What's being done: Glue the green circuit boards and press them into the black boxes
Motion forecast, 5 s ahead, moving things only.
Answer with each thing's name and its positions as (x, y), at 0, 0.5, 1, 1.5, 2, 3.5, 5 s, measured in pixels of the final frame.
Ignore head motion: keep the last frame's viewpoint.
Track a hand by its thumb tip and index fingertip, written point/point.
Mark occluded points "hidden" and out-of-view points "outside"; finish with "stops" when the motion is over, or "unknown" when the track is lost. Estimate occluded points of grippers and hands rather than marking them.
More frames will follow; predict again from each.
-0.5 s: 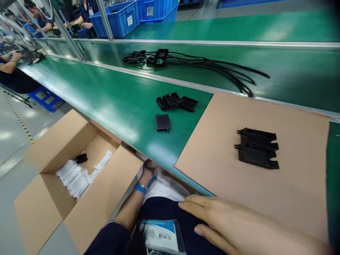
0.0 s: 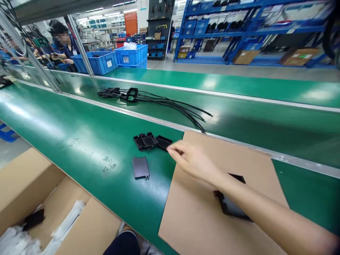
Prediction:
black plastic box: (141, 168) (141, 168) (140, 162) (199, 139) (224, 147) hidden hidden
black plastic box: (163, 143) (157, 144) (214, 142) (223, 152) (229, 164) hidden hidden
black plastic box: (149, 140) (153, 154) (219, 156) (228, 168) (229, 179) hidden hidden
black plastic box: (236, 181) (236, 181) (236, 181) (236, 181) (239, 204) hidden hidden
black plastic box: (232, 206) (232, 206) (232, 206) (232, 206) (235, 230) (250, 232) (250, 232)
right hand: (170, 149)/(169, 155) (156, 146)/(159, 145) (214, 148)/(214, 145) (221, 179)/(216, 157) (232, 223)/(222, 177) unknown

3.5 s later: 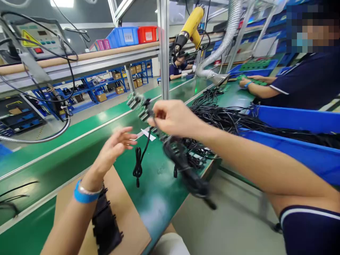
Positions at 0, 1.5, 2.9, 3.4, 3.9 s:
green circuit board with cables: (133, 101) (134, 153) (121, 135) (141, 141) (140, 143)
green circuit board with cables: (142, 110) (122, 157) (111, 138) (130, 145) (128, 147)
green circuit board with cables: (149, 119) (109, 161) (102, 142) (119, 149) (116, 153)
green circuit board with cables: (156, 129) (96, 165) (92, 144) (106, 154) (101, 159)
green circuit board with cables: (163, 138) (80, 167) (77, 147) (90, 161) (81, 167)
left hand: (123, 145)/(131, 134) (108, 193)/(106, 165) (111, 154)/(107, 141) (121, 159)/(119, 149) (118, 165)/(112, 155)
right hand: (149, 121)/(157, 121) (148, 169)/(138, 157) (151, 159)/(169, 150) (160, 192)/(166, 188) (157, 150)/(155, 141)

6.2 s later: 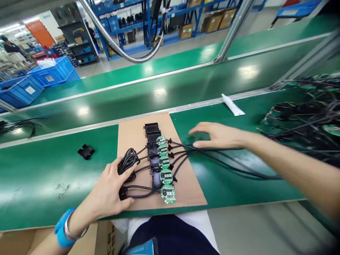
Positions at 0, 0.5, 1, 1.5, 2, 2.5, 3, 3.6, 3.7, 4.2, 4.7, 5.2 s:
green circuit board with cables: (161, 141) (163, 139) (156, 127) stops
green circuit board with cables: (163, 151) (163, 151) (163, 151) (163, 151) (163, 151) (158, 138) (157, 139) (156, 136) stops
green circuit board with cables: (165, 162) (165, 162) (165, 162) (165, 162) (165, 162) (165, 162) (165, 162) (167, 165) (169, 166) (153, 151) (159, 150) (160, 148)
green circuit board with cables: (166, 176) (166, 176) (166, 176) (166, 176) (166, 176) (166, 176) (166, 176) (166, 176) (166, 176) (166, 176) (166, 176) (172, 181)
left hand: (128, 195)/(135, 165) (135, 156)/(134, 153) (123, 129)/(127, 131) (129, 132)/(129, 133) (147, 162)/(145, 161) (140, 139)/(139, 143) (139, 139)/(138, 142) (146, 174)/(143, 173) (145, 171)/(143, 173) (133, 154)/(132, 155) (138, 153)/(135, 154) (154, 204)/(150, 191)
right hand: (191, 145)/(189, 135) (164, 141)/(163, 138) (199, 109)/(203, 108) unknown

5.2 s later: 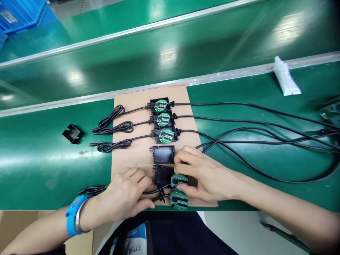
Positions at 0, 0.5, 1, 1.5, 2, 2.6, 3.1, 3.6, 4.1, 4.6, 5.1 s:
green circuit board with cables: (179, 181) (171, 162) (168, 155) (172, 155) (166, 155) stops
green circuit board with cables: (179, 200) (179, 200) (179, 200) (179, 200) (179, 200) (202, 211) (160, 175) stops
white glue tube: (286, 77) (286, 77) (286, 77) (286, 77) (286, 77) (286, 77) (286, 77) (286, 77) (268, 69) (180, 68) (157, 79)
left hand: (154, 204)/(151, 187) (140, 166)/(140, 165) (140, 155)/(136, 156) (146, 156)/(141, 157) (144, 189)/(150, 179) (166, 234)/(174, 228) (118, 170)/(118, 168) (121, 169)/(125, 161) (140, 148)/(149, 145) (155, 41)/(181, 55) (151, 163)/(153, 144)
right hand: (180, 185)/(182, 179) (180, 171)/(180, 156) (188, 151)/(185, 154) (193, 153)/(196, 160) (195, 180)/(188, 175) (218, 184)/(217, 183) (186, 170)/(180, 169) (197, 153)/(192, 151) (252, 75)/(263, 78) (157, 96)/(167, 55) (143, 50)/(150, 72)

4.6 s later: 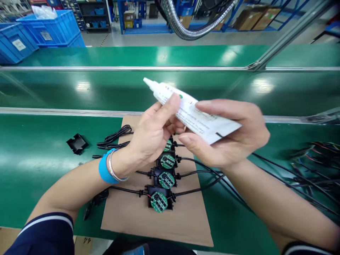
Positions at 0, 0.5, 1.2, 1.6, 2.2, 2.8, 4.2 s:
white glue tube: (192, 113) (165, 111) (158, 112) (160, 112) (166, 110) (164, 110) (169, 122)
left hand: (179, 94)/(193, 105) (153, 185)/(156, 166) (159, 195)/(157, 172) stops
right hand: (178, 132)/(189, 108) (163, 92)/(164, 106) (153, 98)/(158, 110) (154, 97)/(160, 111) (162, 95)/(167, 110) (159, 94)/(166, 110) (161, 107)/(168, 122)

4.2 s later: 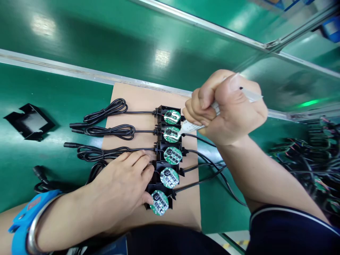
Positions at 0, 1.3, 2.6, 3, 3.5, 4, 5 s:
green circuit board with cables: (159, 203) (159, 203) (159, 202) (159, 200) (159, 202) (161, 202) (154, 246)
white glue tube: (218, 110) (207, 150) (245, 176) (201, 187) (224, 203) (226, 192) (195, 245)
left hand: (155, 198)/(153, 168) (162, 216)/(157, 186) (157, 238)/(169, 213) (152, 230)/(167, 203) (152, 227)/(165, 203) (151, 227)/(165, 204) (145, 254)/(161, 229)
right hand: (228, 72)/(210, 109) (223, 127)/(203, 149) unknown

